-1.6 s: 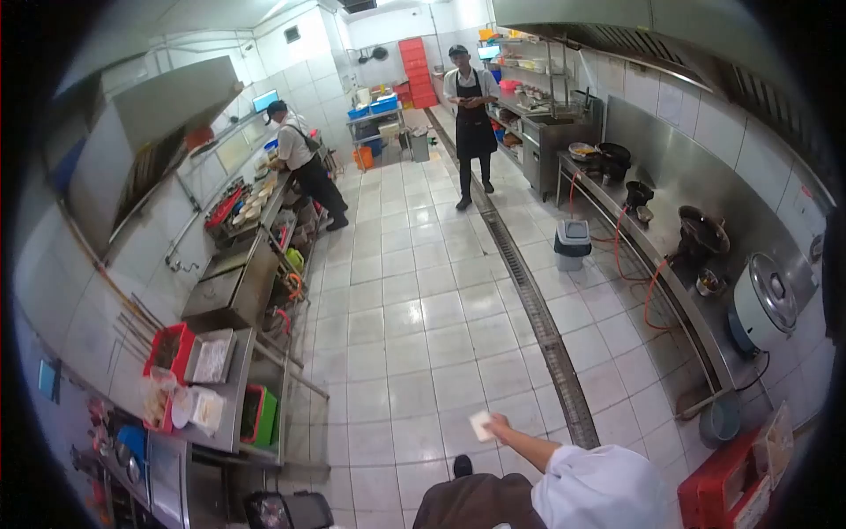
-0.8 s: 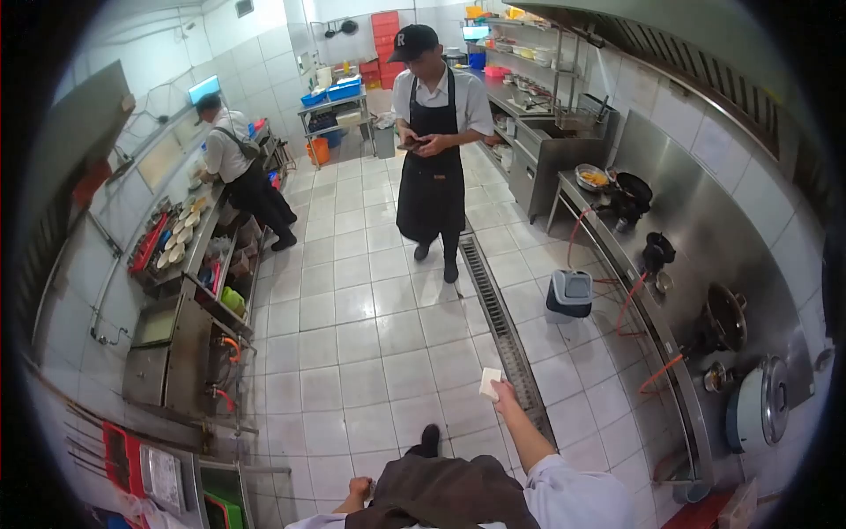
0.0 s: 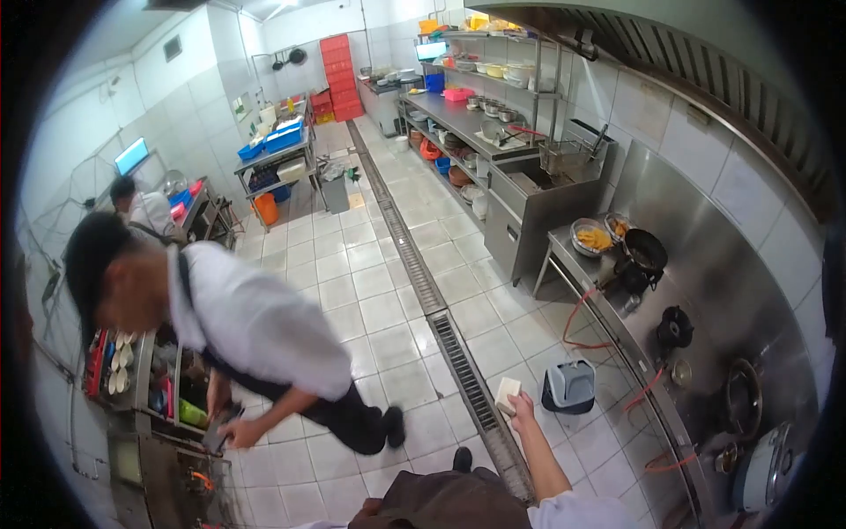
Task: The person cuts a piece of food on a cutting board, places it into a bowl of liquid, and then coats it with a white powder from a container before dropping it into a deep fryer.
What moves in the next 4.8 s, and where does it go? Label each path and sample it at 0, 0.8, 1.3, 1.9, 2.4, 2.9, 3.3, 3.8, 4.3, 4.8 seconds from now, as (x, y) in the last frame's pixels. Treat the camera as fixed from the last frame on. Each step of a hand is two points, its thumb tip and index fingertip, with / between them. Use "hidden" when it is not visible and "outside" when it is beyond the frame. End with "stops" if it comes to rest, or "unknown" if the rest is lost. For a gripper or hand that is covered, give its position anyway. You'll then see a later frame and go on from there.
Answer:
white tofu block: (508, 394) (484, 227) (488, 168) (510, 160) (522, 177) (526, 178) (530, 182) (538, 194) hidden hidden
pale lump of meat: hidden (364, 324) hidden hidden hidden (434, 168) hidden hidden hidden hidden
left hand: (380, 485)/(377, 482) (364, 314)/(364, 317) (395, 271)/(393, 275) (398, 220)/(396, 222) (444, 157)/(444, 161) (439, 167)/(439, 169) (443, 170)/(443, 172) (443, 161)/(443, 162) stops
right hand: (507, 391)/(509, 383) (483, 224)/(483, 223) (489, 166)/(490, 165) (508, 158)/(512, 160) (521, 172)/(525, 178) (522, 176)/(527, 181) (532, 179)/(535, 184) (541, 194)/(540, 196) (515, 151)/(520, 150) (514, 149)/(519, 149)

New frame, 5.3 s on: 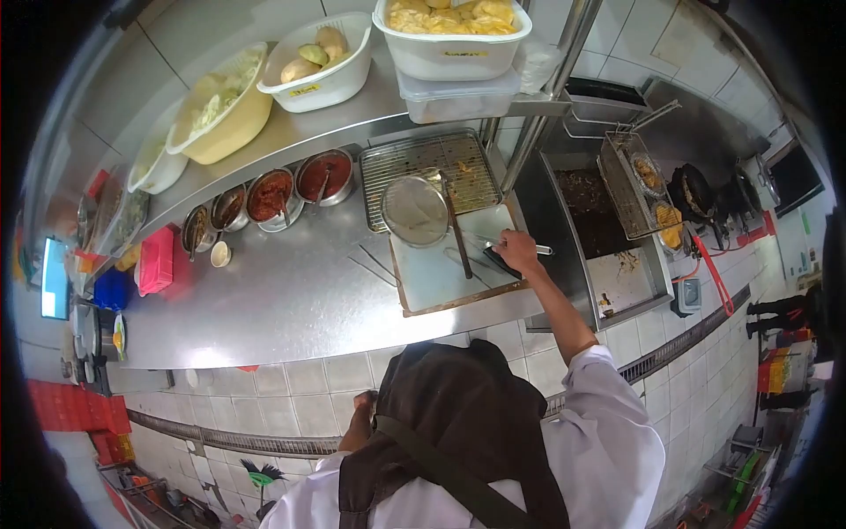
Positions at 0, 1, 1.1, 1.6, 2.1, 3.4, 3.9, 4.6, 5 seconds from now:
round mesh strainer: (415, 212) (401, 162) (402, 161) (391, 166) stops
long dark-handled tongs: (456, 227) (456, 227) (456, 227) (445, 195) (433, 163) (464, 200) stops
short steel tongs: (473, 264) (473, 264) (473, 264) (473, 264) (473, 264) (473, 264) (446, 236) (408, 165) (411, 174)
black-handled knife: (494, 259) (494, 259) (494, 259) (494, 259) (494, 259) (494, 259) (494, 259) (494, 259) (483, 240)
pale lump of meat: hidden hidden hidden hidden hidden hidden (375, 327) (352, 344) (362, 323)
small clear plastic bag: hidden hidden hidden hidden hidden hidden (383, 318) (357, 334) (366, 312)
left hand: (379, 392)/(373, 392) (364, 387)/(361, 387) (363, 387)/(360, 388) (359, 389)/(357, 390) (357, 399)/(356, 399) (412, 316)/(415, 314) (378, 321)/(380, 316) (353, 334)/(357, 329) (367, 310)/(370, 302)
right hand: (494, 245)/(503, 241) (446, 236)/(460, 229) (445, 238)/(456, 230) (455, 217)/(460, 216) (458, 174)/(460, 165) (484, 278)/(490, 261) (470, 237)/(463, 224) (421, 182)/(416, 166) (499, 265)/(505, 249)

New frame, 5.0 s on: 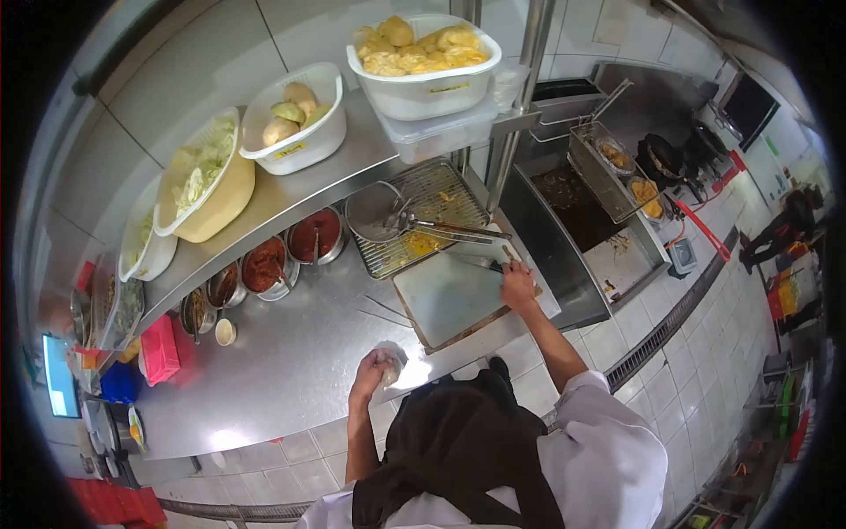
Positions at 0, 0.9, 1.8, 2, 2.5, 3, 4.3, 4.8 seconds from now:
black-handled knife: (484, 262) (534, 320) (533, 351) (529, 348) (504, 340) (503, 335) (514, 345) (513, 337)
pale lump of meat: (389, 370) (468, 293) (505, 289) (503, 289) (486, 280) (487, 281) (479, 290) (487, 279)
small clear plastic bag: (390, 358) (475, 288) (506, 283) (504, 282) (486, 272) (487, 273) (479, 284) (488, 266)
left hand: (391, 357)/(391, 349) (468, 276)/(472, 267) (503, 273)/(505, 258) (499, 276)/(502, 260) (482, 264)/(483, 248) (484, 268)/(484, 251) (481, 271)/(484, 256) (480, 258)/(489, 242)
right hand: (505, 281)/(506, 265) (537, 341)/(544, 339) (529, 375)/(535, 376) (524, 374)/(530, 375) (498, 359)/(506, 361) (495, 355)/(504, 356) (511, 374)/(520, 368) (513, 368)/(524, 368)

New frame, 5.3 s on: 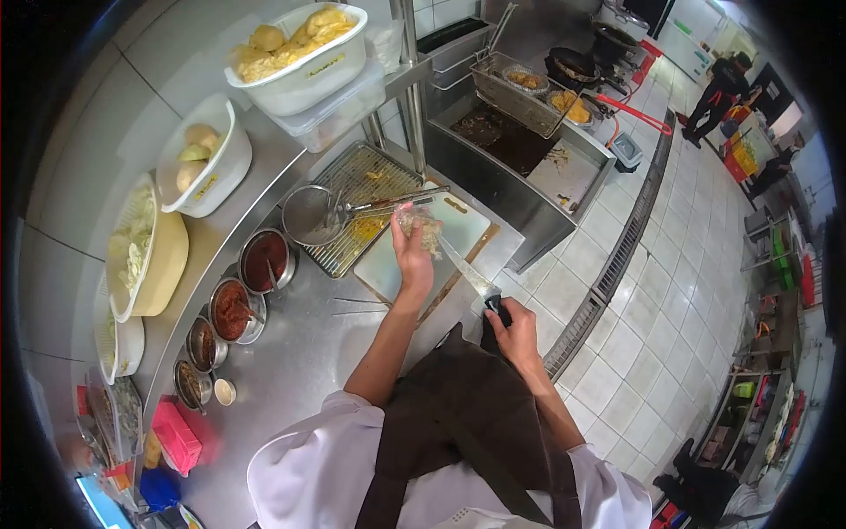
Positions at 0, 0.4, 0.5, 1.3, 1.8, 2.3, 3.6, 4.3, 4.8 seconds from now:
black-handled knife: (476, 279) (474, 280) (474, 279) (468, 277) (469, 271) (467, 265) (437, 269) stops
pale lump of meat: (426, 233) (422, 236) (422, 236) (421, 241) (425, 243) (442, 264) (506, 318) (643, 489) hidden
small clear plastic bag: (419, 221) (415, 223) (416, 223) (416, 228) (427, 234) (447, 257) (511, 313) (649, 487) hidden
left hand: (416, 217)/(410, 199) (409, 218)/(406, 199) (408, 219)/(409, 200) (410, 223)/(411, 206) (438, 237)/(428, 214) (463, 269)/(441, 237) (515, 323)/(523, 306) (650, 480)/(655, 480) unknown
right hand: (489, 308)/(500, 303) (492, 310)/(503, 303) (492, 310)/(503, 302) (488, 307)/(499, 299) (485, 297)/(495, 295) (480, 279)/(487, 271) (518, 305)/(513, 306) (635, 509)/(676, 496) outside

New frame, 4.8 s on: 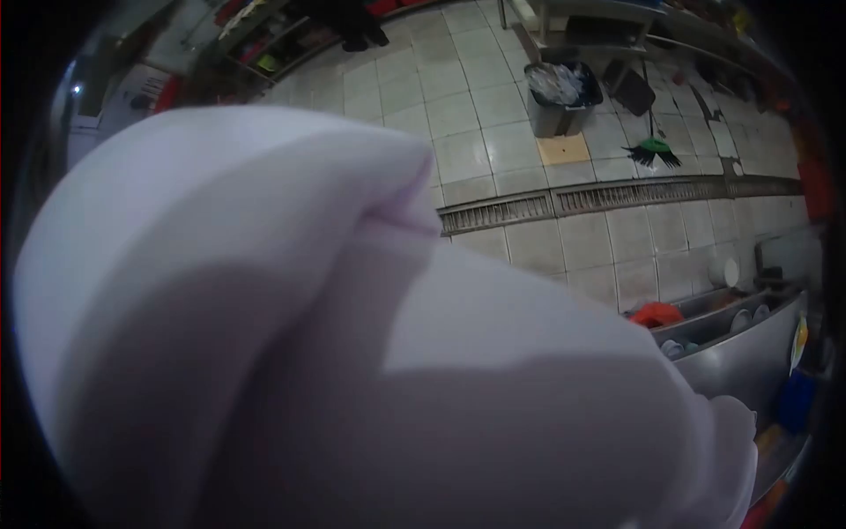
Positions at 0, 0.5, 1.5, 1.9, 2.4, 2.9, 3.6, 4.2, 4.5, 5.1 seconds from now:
pale lump of meat: hidden hidden (398, 303) (388, 306) (410, 297) (420, 245) (368, 275) (384, 255) (412, 222) (415, 219)
small clear plastic bag: hidden hidden (390, 300) (380, 309) (387, 309) (372, 300) (351, 248) (403, 213) (524, 172) hidden
left hand: outside/(307, 61) (189, 437)/(181, 430) (371, 301)/(374, 319) (356, 307)/(357, 327) (359, 309)/(357, 324) (351, 293)/(350, 303) (346, 259)/(357, 246) (376, 233)/(385, 225) (409, 198)/(417, 195) (409, 198)/(412, 200)
right hand: (152, 419)/(134, 405) (195, 469)/(195, 461) (381, 290)/(376, 291) (383, 294)/(369, 290) (387, 280)/(379, 288) (404, 239)/(392, 235) (367, 274)/(341, 258) (411, 210)/(410, 201) (525, 165)/(524, 169) (556, 140)/(561, 144)

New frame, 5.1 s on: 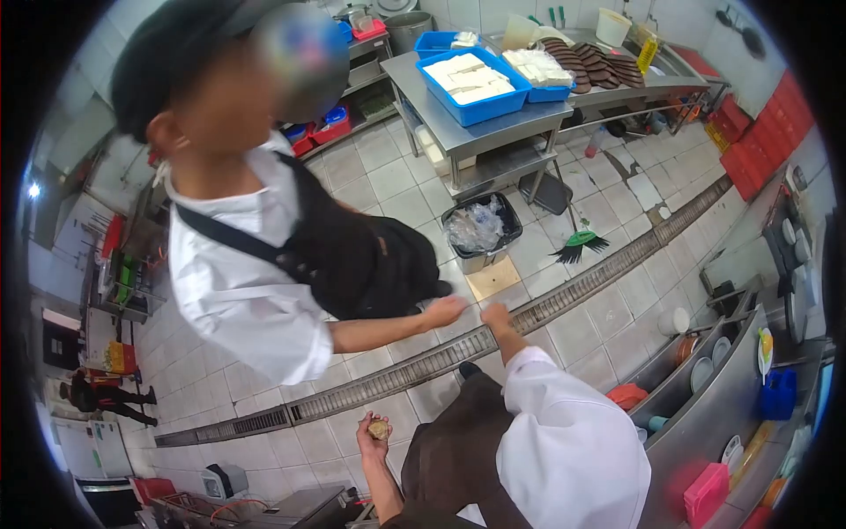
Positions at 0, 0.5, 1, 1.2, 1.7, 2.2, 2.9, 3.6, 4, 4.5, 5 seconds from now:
pale lump of meat: (378, 427) (356, 461) (353, 527) outside outside outside outside hidden hidden hidden hidden
left hand: (368, 411)/(371, 410) (344, 452)/(347, 450) (338, 528)/(341, 524) outside outside outside outside outside stops
right hand: (485, 308)/(490, 307) (479, 380)/(485, 380) outside outside outside outside outside outside outside stops

